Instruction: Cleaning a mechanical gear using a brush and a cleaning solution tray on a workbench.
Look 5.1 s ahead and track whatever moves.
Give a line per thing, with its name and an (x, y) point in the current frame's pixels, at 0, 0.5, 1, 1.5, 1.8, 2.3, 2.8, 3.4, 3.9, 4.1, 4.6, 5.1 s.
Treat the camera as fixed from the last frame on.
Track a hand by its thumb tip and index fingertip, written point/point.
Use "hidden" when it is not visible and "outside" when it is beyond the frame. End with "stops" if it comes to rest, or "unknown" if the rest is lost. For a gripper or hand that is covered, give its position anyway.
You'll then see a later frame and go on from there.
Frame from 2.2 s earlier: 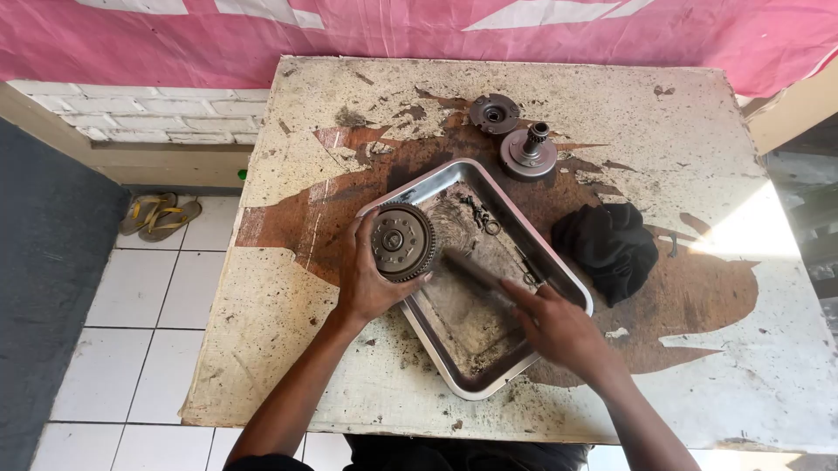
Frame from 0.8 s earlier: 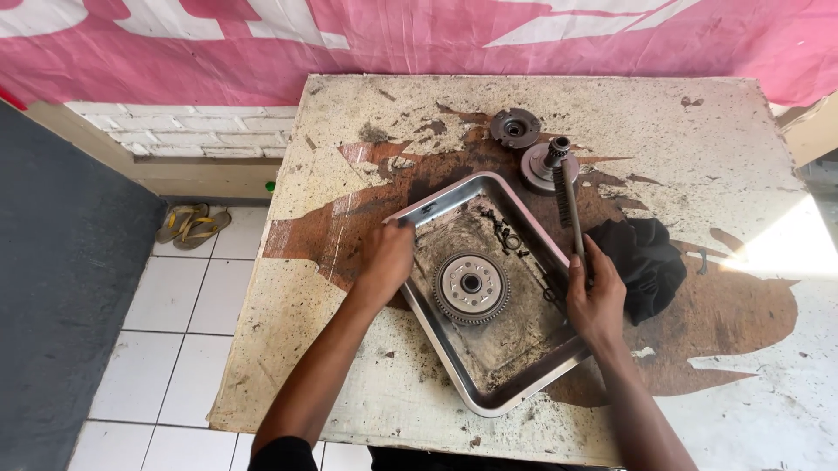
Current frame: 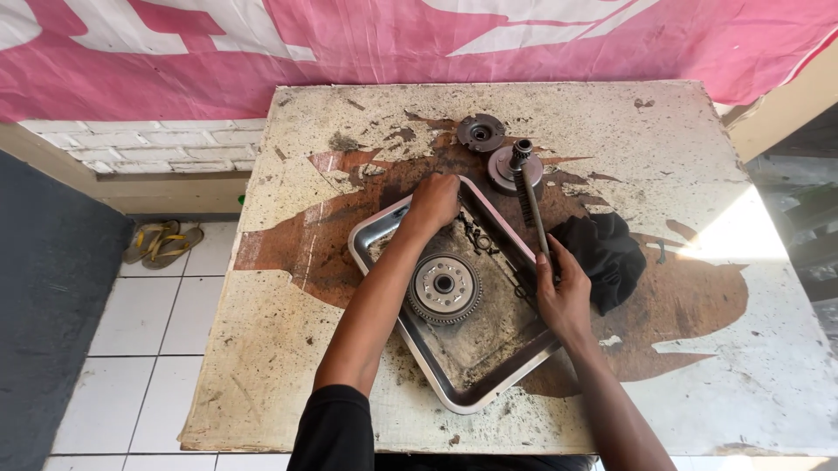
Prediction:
bunch of small dark springs and rings: (477, 235) (491, 242) (471, 218) (468, 213) (461, 199) (461, 199) (461, 199) (461, 199) (461, 199) (461, 199) (461, 199) (463, 218)
left hand: (452, 205)/(451, 199) (480, 245)/(486, 231) (467, 218)/(473, 210) (470, 215)/(471, 212) (494, 242)/(495, 237) (518, 295)/(516, 295) (504, 287)/(505, 286) (500, 301)/(509, 299) (489, 234)/(497, 227) (449, 201)/(454, 192) (456, 185)/(455, 179) (456, 223)/(458, 223)

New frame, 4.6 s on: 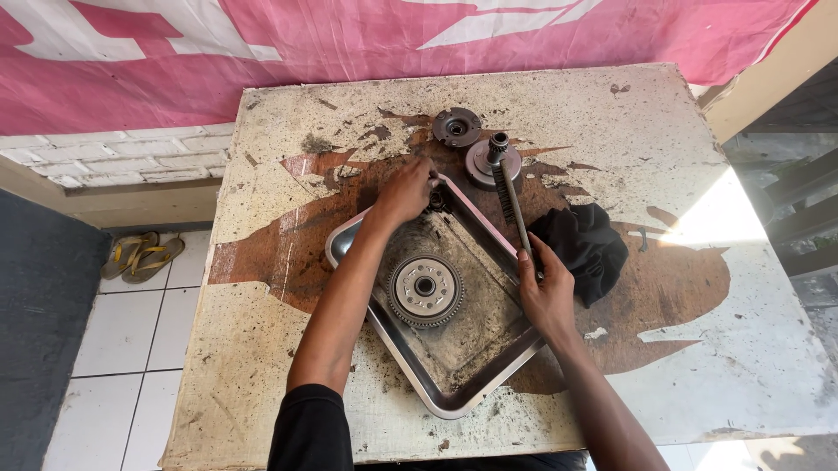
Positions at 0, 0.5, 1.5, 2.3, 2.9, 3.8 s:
wire brush: (516, 217) (516, 218) (517, 219) (514, 217) (514, 221) (485, 244)
bunch of small dark springs and rings: (437, 204) (435, 221) (439, 202) (441, 206) (442, 205) (431, 200)
left hand: (431, 184)/(430, 178) (434, 224)/(435, 223) (428, 187)/(430, 179) (431, 181)/(431, 180) (433, 210)/(438, 191) (449, 337)/(433, 243)
right hand: (525, 254)/(529, 235) (524, 254)/(528, 235) (524, 255)/(529, 235) (523, 252)/(529, 232) (523, 254)/(529, 234) (494, 291)/(491, 241)

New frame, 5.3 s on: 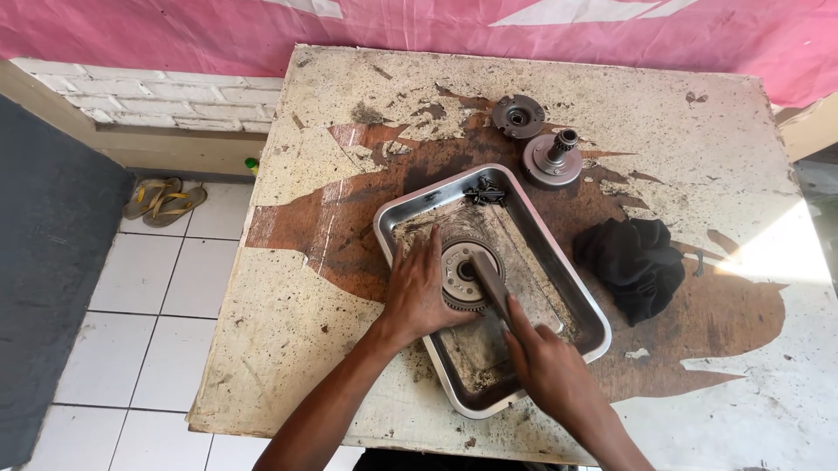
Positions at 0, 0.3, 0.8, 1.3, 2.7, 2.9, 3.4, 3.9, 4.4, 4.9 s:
wire brush: (503, 304) (503, 303) (505, 310) (485, 270) (481, 264) (498, 315) (509, 307) (488, 269) (479, 267) (484, 277)
left hand: (484, 320)/(433, 227) (482, 316)/(436, 237) (479, 319)/(435, 236) (478, 315)/(432, 237) (474, 312)/(435, 234) (482, 316)/(437, 232) (475, 307)/(433, 226) (468, 304)/(436, 231) (469, 301)/(436, 230) (472, 309)/(434, 228)
right hand: (509, 338)/(512, 295) (511, 330)/(513, 294) (514, 345)/(517, 305) (486, 292)/(491, 259) (468, 281)/(477, 242) (498, 342)/(502, 298) (509, 327)/(517, 292) (479, 283)/(483, 252) (473, 278)/(475, 246) (474, 287)/(483, 250)

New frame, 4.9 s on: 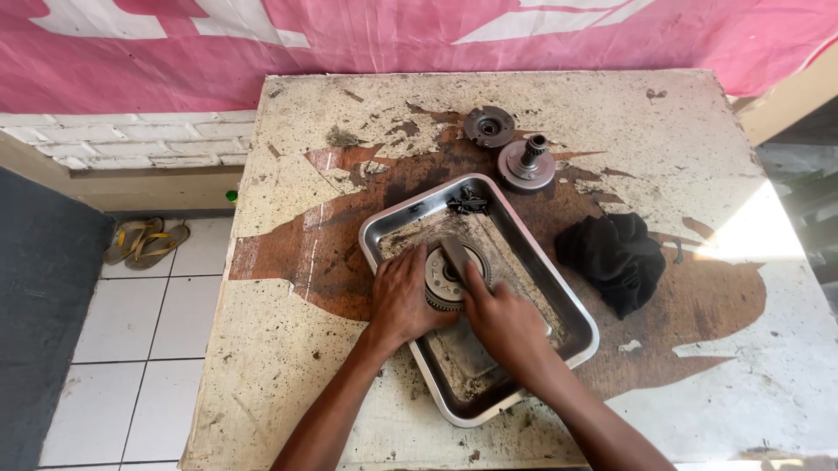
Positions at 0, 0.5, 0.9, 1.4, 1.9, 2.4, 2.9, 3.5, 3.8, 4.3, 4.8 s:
wire brush: (473, 284) (470, 305) (481, 327) (463, 306) (461, 282) (453, 290) (467, 311) (462, 302) (466, 314) (454, 294) (450, 298)
left hand: (465, 318)/(420, 241) (466, 318)/(421, 244) (465, 320)/(419, 243) (462, 318)/(417, 247) (457, 317)/(421, 249) (451, 307)/(428, 251) (457, 322)/(427, 255) (455, 316)/(428, 257) (464, 323)/(423, 243) (451, 317)/(427, 258) (436, 305)/(424, 251)
right hand: (464, 296)/(469, 258) (464, 318)/(462, 281) (474, 342)/(481, 301) (454, 316)/(456, 280) (450, 289)/(457, 256) (441, 305)/(446, 270) (459, 327)/(457, 292) (455, 319)/(454, 287) (464, 334)/(467, 298) (447, 311)/(444, 281) (437, 313)/(442, 282)

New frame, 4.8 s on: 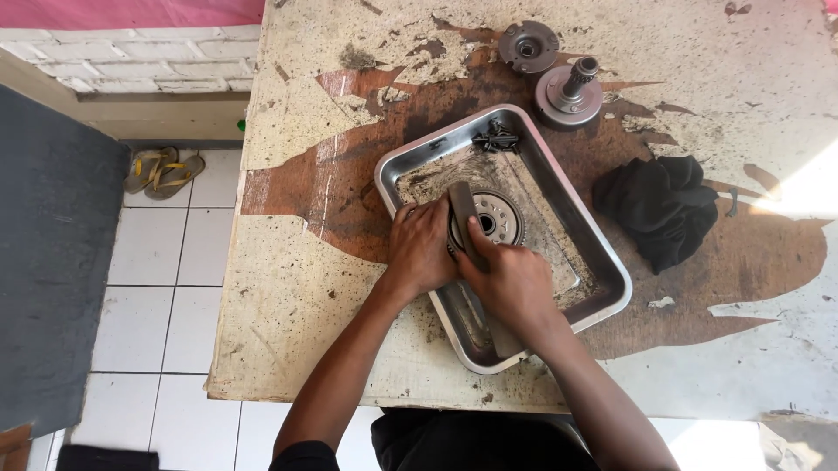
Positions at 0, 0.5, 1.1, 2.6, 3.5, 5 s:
wire brush: (475, 245) (473, 229) (483, 234) (513, 247) (524, 254) (500, 247)
left hand: (459, 251)/(449, 193) (479, 263)/(448, 197) (482, 267)/(451, 198) (493, 260)/(451, 191) (493, 260)/(456, 179) (480, 267)/(451, 188)
right hand: (461, 261)/(468, 228) (467, 235)/(466, 214) (478, 240)/(473, 219) (493, 257)/(505, 222) (511, 267)/(518, 229) (499, 266)/(485, 233)

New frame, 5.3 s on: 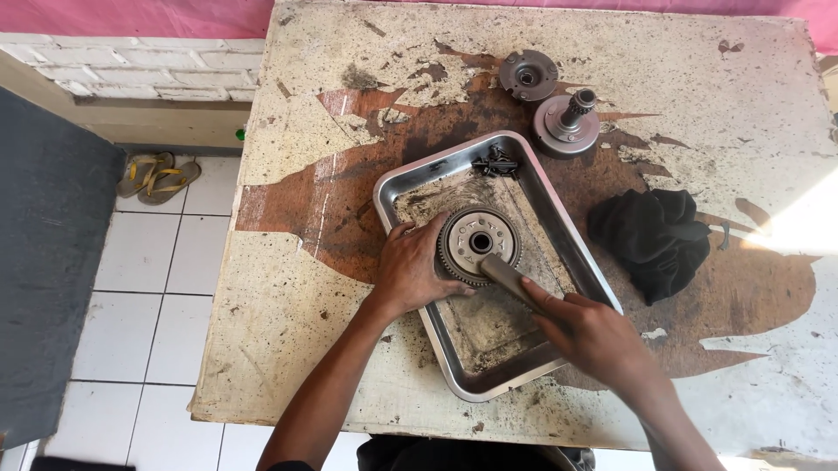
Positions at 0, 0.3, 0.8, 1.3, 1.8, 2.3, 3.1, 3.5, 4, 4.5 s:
wire brush: (533, 296) (485, 280) (484, 282) (489, 279) (480, 263) (481, 265) (472, 274) (516, 269) (518, 292) (509, 309)
left hand: (472, 293)/(445, 211) (472, 299)/(445, 208) (465, 290)/(444, 216) (468, 286)/(445, 214) (471, 290)/(439, 219) (469, 289)/(441, 210) (455, 282)/(424, 200) (467, 294)/(450, 211) (461, 253)/(457, 219) (469, 283)/(458, 227)
right hand: (532, 322)/(520, 288) (487, 302)/(472, 265) (487, 300)/(470, 270) (491, 299)/(477, 270) (482, 285)/(469, 252) (477, 283)/(480, 246) (466, 286)/(465, 249) (500, 280)/(507, 248) (503, 309)/(516, 270) (502, 327)/(512, 285)

